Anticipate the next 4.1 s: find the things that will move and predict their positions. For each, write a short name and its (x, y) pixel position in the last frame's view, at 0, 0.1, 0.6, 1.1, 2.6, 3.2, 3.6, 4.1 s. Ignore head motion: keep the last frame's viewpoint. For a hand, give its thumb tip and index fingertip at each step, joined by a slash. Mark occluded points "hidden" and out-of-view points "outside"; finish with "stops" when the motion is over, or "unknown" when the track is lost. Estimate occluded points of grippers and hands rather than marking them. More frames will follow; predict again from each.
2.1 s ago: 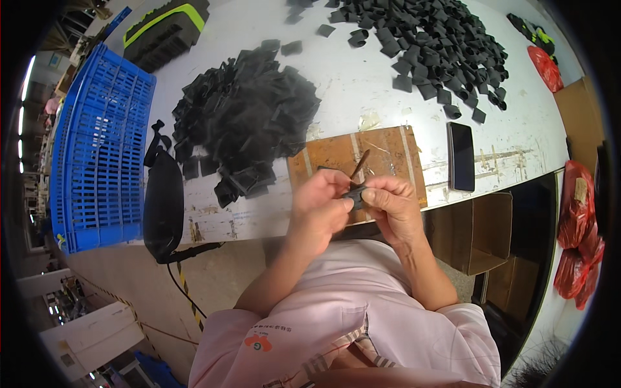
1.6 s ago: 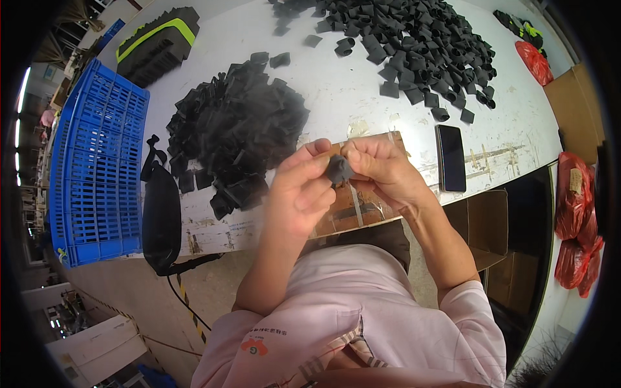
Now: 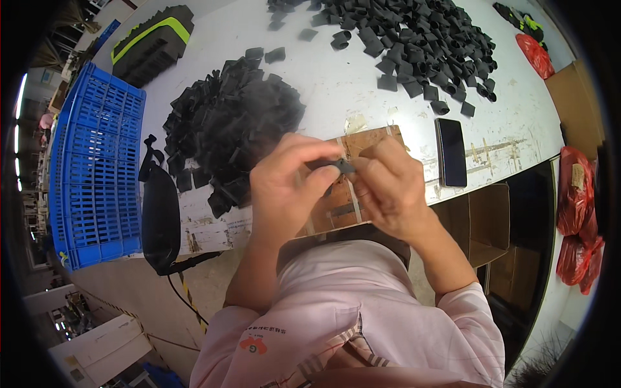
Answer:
small black fabric sleeve: (343, 167) (337, 168) (333, 155) (348, 190) (348, 198) hidden hidden hidden
small black fabric sleeve: (316, 181) (316, 181) (316, 181) (316, 181) (316, 181) (324, 194) (336, 204) (334, 196)
left hand: (328, 167)/(330, 150) (333, 164)/(330, 153) (311, 165)/(313, 139) (340, 203)/(338, 189) (346, 211)/(340, 199) (310, 189)/(309, 188) (314, 200)/(316, 197) (323, 204)/(323, 202)
right hand: (358, 179)/(358, 163) (356, 179)/(357, 163) (358, 171)/(363, 166) (372, 190)/(358, 204) (358, 206)/(358, 199) (342, 204)/(348, 197) (343, 213)/(345, 203) (342, 207)/(352, 184)

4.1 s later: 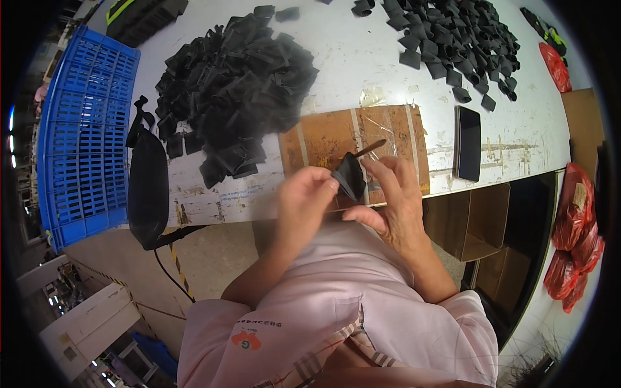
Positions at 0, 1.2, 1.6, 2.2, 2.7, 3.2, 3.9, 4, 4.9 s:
small black fabric sleeve: (349, 177) (361, 147) (351, 146) (374, 156) (371, 143) (347, 139) (363, 142) (356, 139) hidden
left hand: (333, 183)/(334, 181) (332, 144)/(345, 115) (315, 138)/(339, 112) (348, 143)/(355, 134) (365, 145)/(377, 129) (303, 141)/(316, 128) (352, 141)/(350, 133) (334, 138)/(331, 117) (260, 110)/(272, 76)
right hand: (356, 190)/(371, 165) (380, 116)/(377, 143) (371, 113)/(363, 145) (371, 179)/(389, 136) (372, 155)/(384, 145) (370, 151)/(382, 139) (369, 151)/(384, 154) (374, 149)/(386, 149) (382, 123)/(384, 121)

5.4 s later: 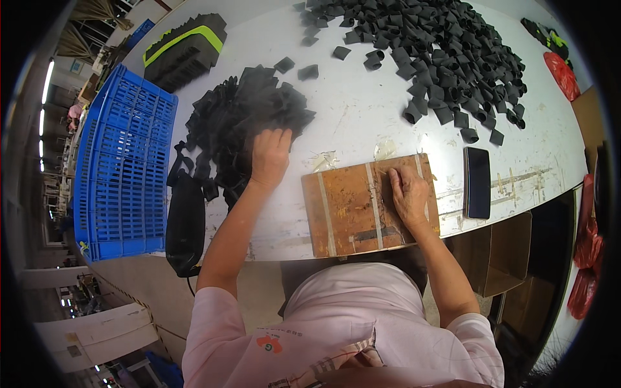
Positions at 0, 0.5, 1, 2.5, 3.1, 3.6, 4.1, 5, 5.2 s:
bunch of black fabric sleeves: (281, 123) (306, 136) (330, 181) (318, 185) stops
small black fabric sleeve: hidden hidden hidden (355, 224) (358, 232) (358, 205) (370, 208) (349, 206) (354, 197)
left hand: (281, 147)/(289, 132) (303, 167)/(308, 147) (354, 223)/(341, 192) (341, 229)/(342, 226) (349, 237)/(349, 230) (339, 198)/(346, 187) (354, 201)/(366, 197) (326, 204)/(331, 203) (330, 188)/(339, 186)
right hand: (394, 171)/(396, 173) (393, 171)/(396, 173) (394, 171)/(396, 174) (363, 224)/(368, 219) (367, 225)/(369, 226) (375, 181)/(375, 203) (359, 228)/(376, 195) (364, 210)/(373, 203) (369, 204)/(383, 201)

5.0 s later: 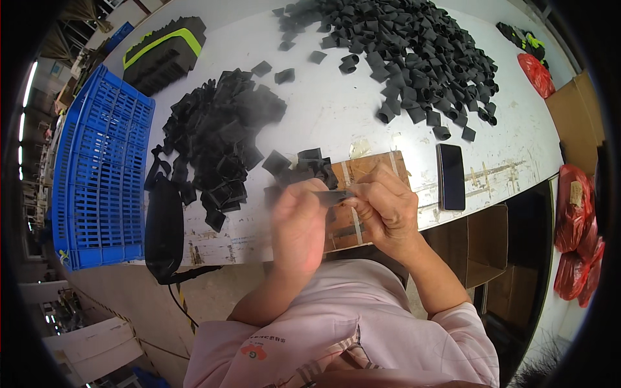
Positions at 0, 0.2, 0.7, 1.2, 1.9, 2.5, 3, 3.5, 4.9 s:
small black fabric sleeve: (277, 163) (277, 163) (276, 157) (335, 212) (340, 217) (344, 212) (345, 199) (343, 195) (332, 183)
left hand: (309, 196)/(314, 195) (311, 183)/(319, 180) (265, 157)/(262, 155) (321, 214)/(322, 209) (339, 214)/(340, 213) (331, 215)/(330, 203) (322, 198)/(327, 173) (323, 188)/(330, 174) (297, 177)/(312, 169)
right hand: (346, 201)/(354, 194) (350, 196)/(363, 191) (341, 229)/(343, 230) (344, 224)/(344, 209) (344, 231)/(349, 209) (354, 209)/(352, 202) (360, 171)/(360, 196) (352, 172)/(351, 194) (343, 199)/(351, 186)

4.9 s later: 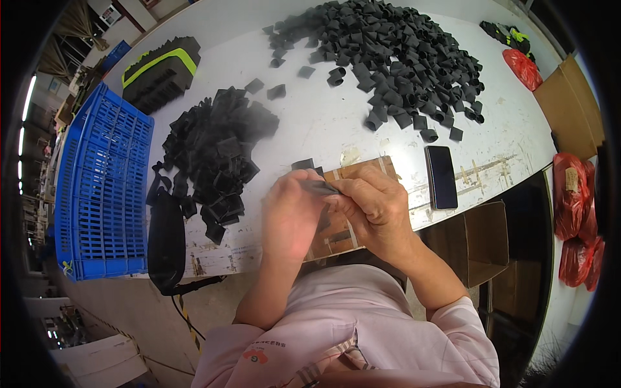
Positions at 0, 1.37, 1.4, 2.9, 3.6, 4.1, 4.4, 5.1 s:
small black fabric sleeve: (319, 187) (336, 194) (337, 195) hidden hidden hidden hidden hidden
small black fabric sleeve: hidden hidden hidden (330, 220) (335, 212) (335, 205) (333, 211) (342, 208)
left hand: (287, 184)/(301, 175) (324, 196)/(327, 187) (327, 196)/(330, 187) (313, 209)/(313, 200) (333, 225)/(332, 222) (330, 217)/(332, 213) (328, 214)/(328, 212) (333, 212)/(329, 207)
right hand: (331, 202)/(338, 189) (337, 201)/(344, 193) (337, 201)/(344, 194) (324, 232)/(335, 224) (340, 231)/(345, 213) (341, 223)/(342, 214) (352, 216)/(355, 213) (349, 212)/(351, 202)

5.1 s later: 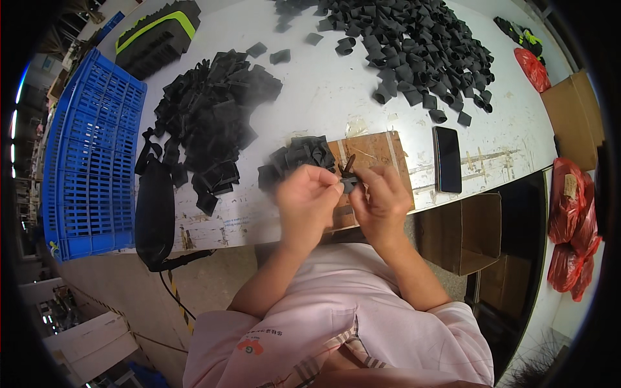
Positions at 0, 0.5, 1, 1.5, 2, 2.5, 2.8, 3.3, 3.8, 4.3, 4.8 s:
small black fabric sleeve: (348, 182) (350, 179) (341, 170) (330, 162) (348, 171) (345, 161) (338, 165) (353, 168) (389, 148) (365, 180) (360, 184)
left hand: (339, 186)/(334, 181) (326, 174)/(329, 156) (328, 161)/(317, 125) (297, 152)/(306, 147) (341, 169)/(342, 156) (331, 167)/(332, 160) (322, 167)/(326, 158) (335, 161)/(333, 157) (303, 166)/(313, 153) (354, 196)/(352, 190) (340, 202)/(338, 202)
right hand: (356, 188)/(359, 177) (364, 162)/(362, 183) (359, 159)/(360, 154) (349, 175)/(355, 157) (353, 189)/(360, 165) (348, 172)/(353, 164) (348, 176)/(357, 159) (351, 177)/(358, 176) (381, 170)/(372, 183) (384, 186)/(382, 179) (382, 187)/(383, 181)

